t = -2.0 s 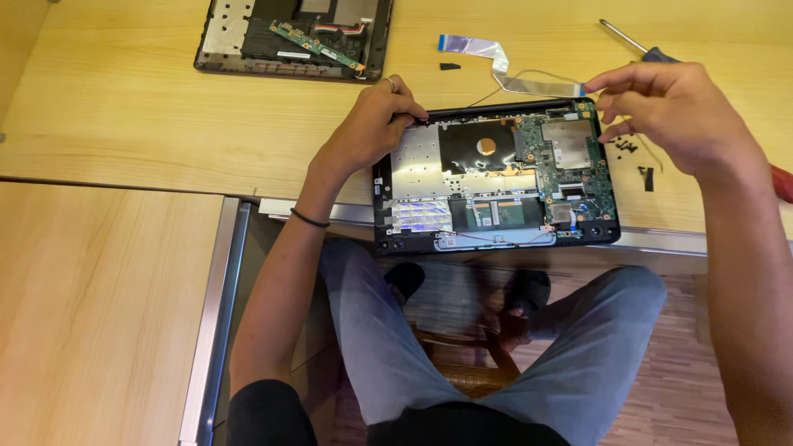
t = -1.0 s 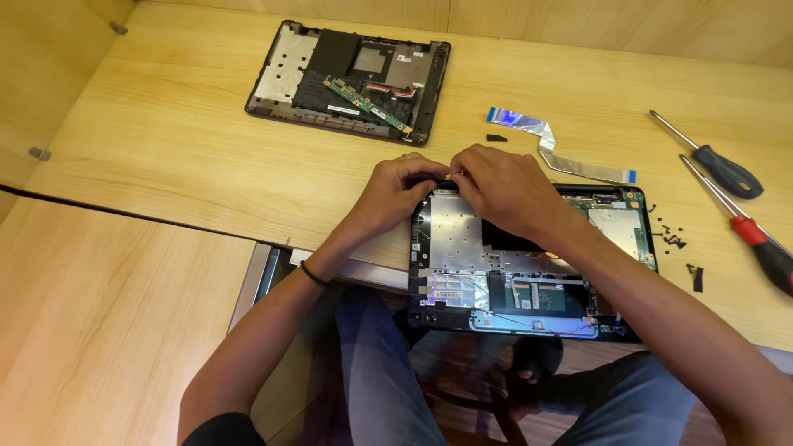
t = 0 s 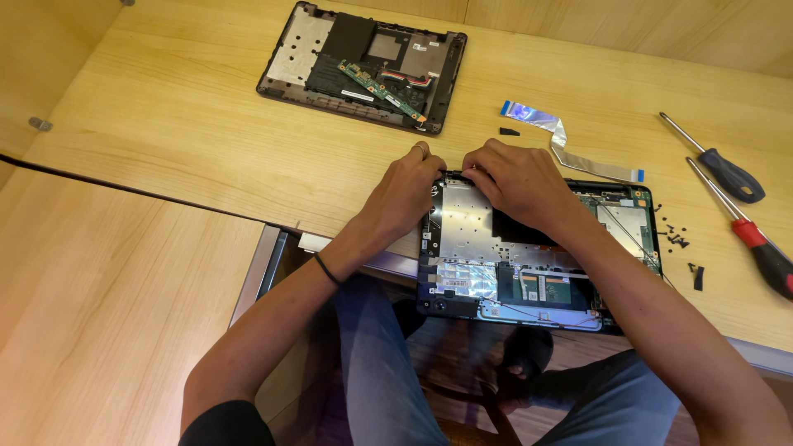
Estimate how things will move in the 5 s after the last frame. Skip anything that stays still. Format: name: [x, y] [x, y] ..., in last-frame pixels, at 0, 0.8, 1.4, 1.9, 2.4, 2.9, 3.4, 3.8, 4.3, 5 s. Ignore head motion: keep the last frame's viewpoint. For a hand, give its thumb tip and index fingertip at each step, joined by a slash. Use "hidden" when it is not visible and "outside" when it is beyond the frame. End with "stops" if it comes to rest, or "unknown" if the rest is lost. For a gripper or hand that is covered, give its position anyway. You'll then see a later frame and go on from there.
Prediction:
black laptop with exposed circuit board: [538, 253] [540, 250] [563, 235] [536, 239] [562, 222] [556, 206] [539, 237] [549, 231] [538, 238] [524, 233]
thin black antenna wire: [607, 211] [526, 274] stops
left hand: [438, 174]/[443, 170] [436, 179]/[450, 165] [424, 221]/[444, 152] [441, 228]/[448, 148] [438, 228]/[439, 140] [437, 227]/[441, 137] [439, 218]/[440, 137] [426, 192]/[442, 153] [412, 187]/[436, 161] [422, 186]/[431, 162]
right hand: [469, 172]/[470, 167] [482, 332]/[478, 311] [507, 298]/[503, 274] [526, 251]/[513, 226] [548, 170]/[534, 150] [562, 122]/[548, 108] [530, 215]/[521, 193] [515, 252]/[509, 230] [477, 304]/[475, 283] [499, 205]/[490, 193]

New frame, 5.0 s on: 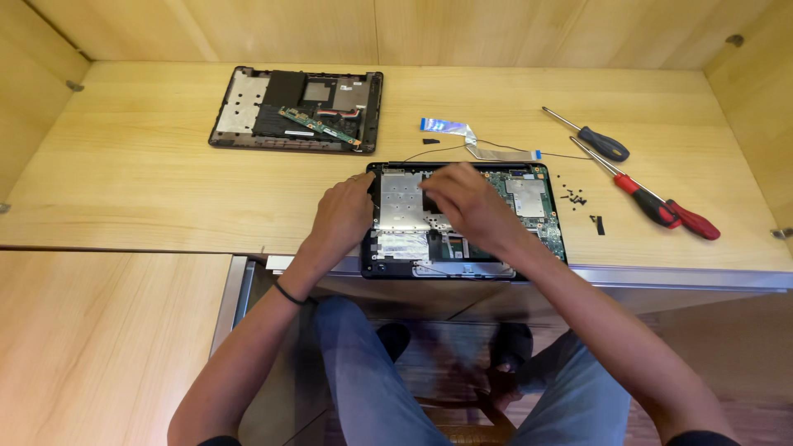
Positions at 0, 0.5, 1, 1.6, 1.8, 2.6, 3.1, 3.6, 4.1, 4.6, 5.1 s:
thin black antenna wire: [489, 142] [486, 138] [530, 188] [499, 139] [509, 159] [496, 160] [501, 159] [514, 157] [520, 154] [527, 152] [535, 152]
left hand: [367, 198]/[371, 177] [367, 202]/[388, 174] [399, 185]/[418, 167] [416, 172]/[432, 158] [431, 178]/[446, 168] [458, 175]/[468, 170] [464, 163]/[472, 161] [492, 158]/[505, 152] [505, 157]/[507, 161] stops
right hand: [428, 195]/[420, 187] [419, 171]/[419, 172] [438, 178]/[429, 174] [531, 133]/[517, 133] [538, 151]/[531, 159] [540, 166]/[522, 172] [542, 167]/[528, 175] [544, 158]/[532, 171] [539, 163]/[530, 168] [537, 155]/[546, 144] [551, 161]/[552, 161]

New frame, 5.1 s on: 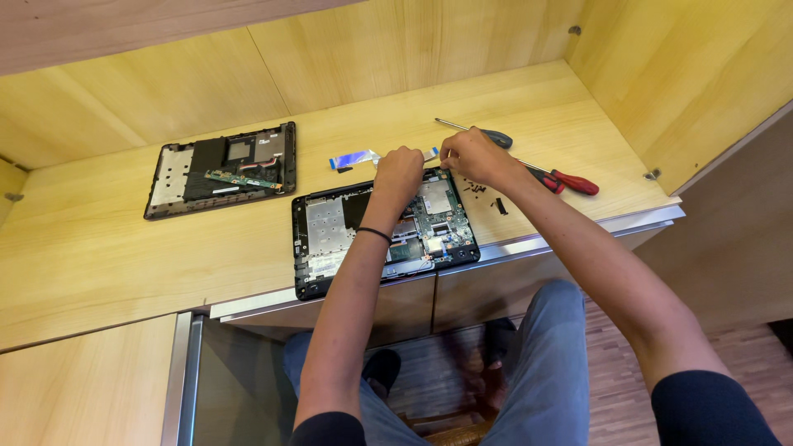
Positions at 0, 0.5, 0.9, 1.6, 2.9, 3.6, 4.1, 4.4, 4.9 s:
thin black antenna wire: [432, 160] [430, 178] [429, 194] [441, 190] [413, 150] [420, 157] stops
left hand: [415, 170]/[414, 169] [430, 177]/[427, 172] [427, 173]/[427, 172] [428, 169]/[429, 171] [410, 156]/[417, 149] [412, 181]/[412, 184] [417, 179]/[414, 180] stops
right hand: [445, 164]/[446, 164] [447, 171]/[431, 181] [437, 191]/[427, 183] [449, 207]/[446, 194] [419, 147]/[416, 126] [432, 135]/[433, 128] [436, 137]/[434, 133] stops

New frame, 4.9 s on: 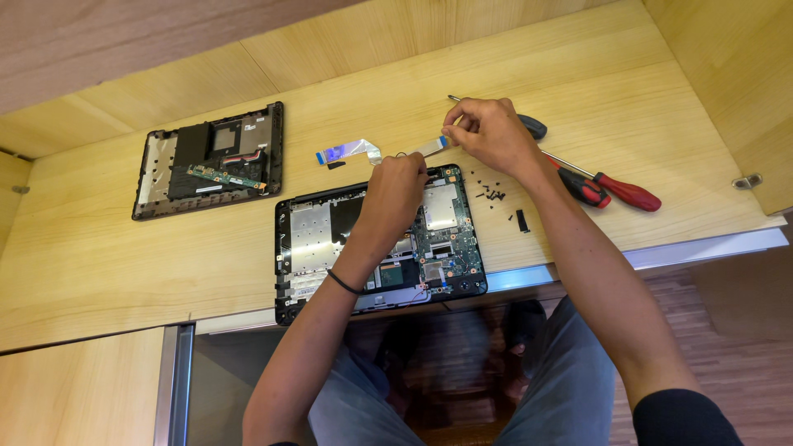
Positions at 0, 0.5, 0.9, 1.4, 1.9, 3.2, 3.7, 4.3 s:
left hand: [420, 176]/[420, 177] [415, 190]/[418, 180] [405, 186]/[418, 185] [415, 183]/[418, 177] [422, 187]/[420, 174] [408, 188]/[414, 182] [426, 179]/[429, 176] [422, 173]/[424, 173]

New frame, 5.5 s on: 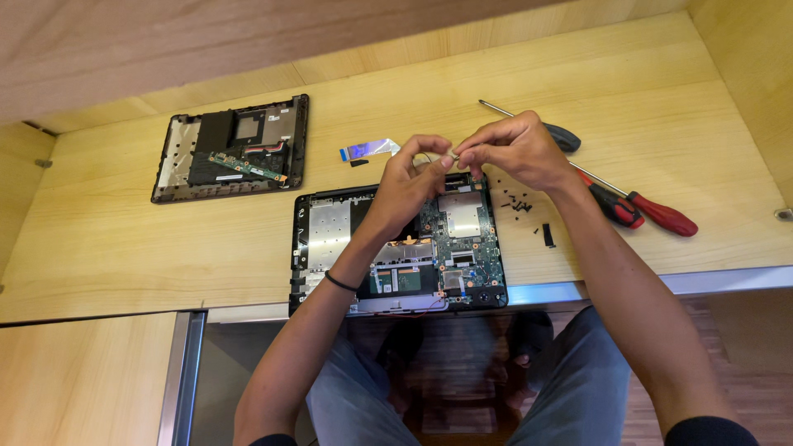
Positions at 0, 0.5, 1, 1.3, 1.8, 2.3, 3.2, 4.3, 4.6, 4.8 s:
thin black antenna wire: [451, 157] [463, 167] [475, 180] [463, 186] [482, 171] [454, 173] [462, 182] stops
left hand: [449, 159]/[448, 146] [439, 188]/[455, 169] [449, 200]/[463, 184] [449, 194]/[464, 185] [449, 187]/[465, 185] [452, 177]/[460, 167] [453, 177]/[453, 176] [453, 174]/[456, 176] stops
right hand: [464, 159]/[459, 152] [483, 130]/[476, 137] [496, 152]/[490, 156] [480, 191]/[474, 191] [519, 161]/[510, 149] [456, 176]/[458, 155] [475, 187]/[470, 184] [473, 184]/[472, 182] [472, 183]/[471, 181] [476, 194]/[478, 186]

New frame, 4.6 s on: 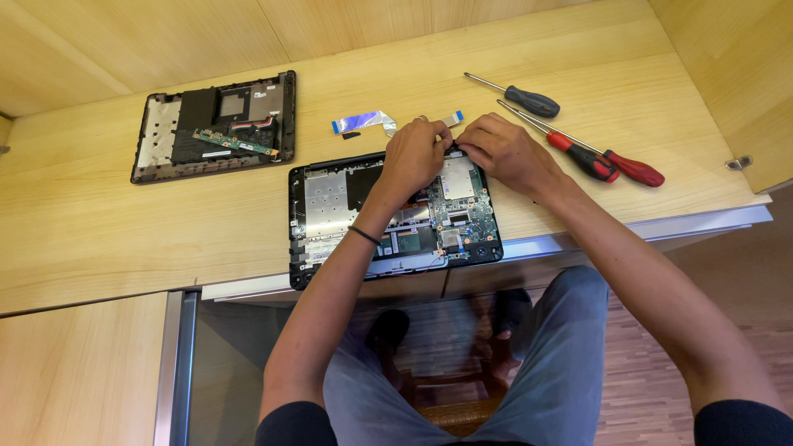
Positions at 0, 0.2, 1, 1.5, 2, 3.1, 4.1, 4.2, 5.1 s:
thin black antenna wire: [452, 145] [455, 148] [464, 145] [496, 143] [483, 184] [478, 186] [510, 211] [505, 200] [529, 201]
left hand: [446, 142]/[447, 145] [447, 142]/[449, 144] [455, 151]/[459, 136] [451, 154]/[457, 138] [401, 142]/[419, 128] [371, 192]/[374, 159] [331, 186]/[343, 165] [330, 186]/[341, 165] [316, 173]/[331, 170]
right hand: [461, 145]/[460, 143] [465, 156]/[467, 148] [476, 154]/[480, 168] [533, 138]/[538, 127] [533, 200]/[525, 195] [526, 230]/[512, 226] [441, 195]/[431, 196] [415, 169]/[409, 161] [380, 170]/[387, 163]

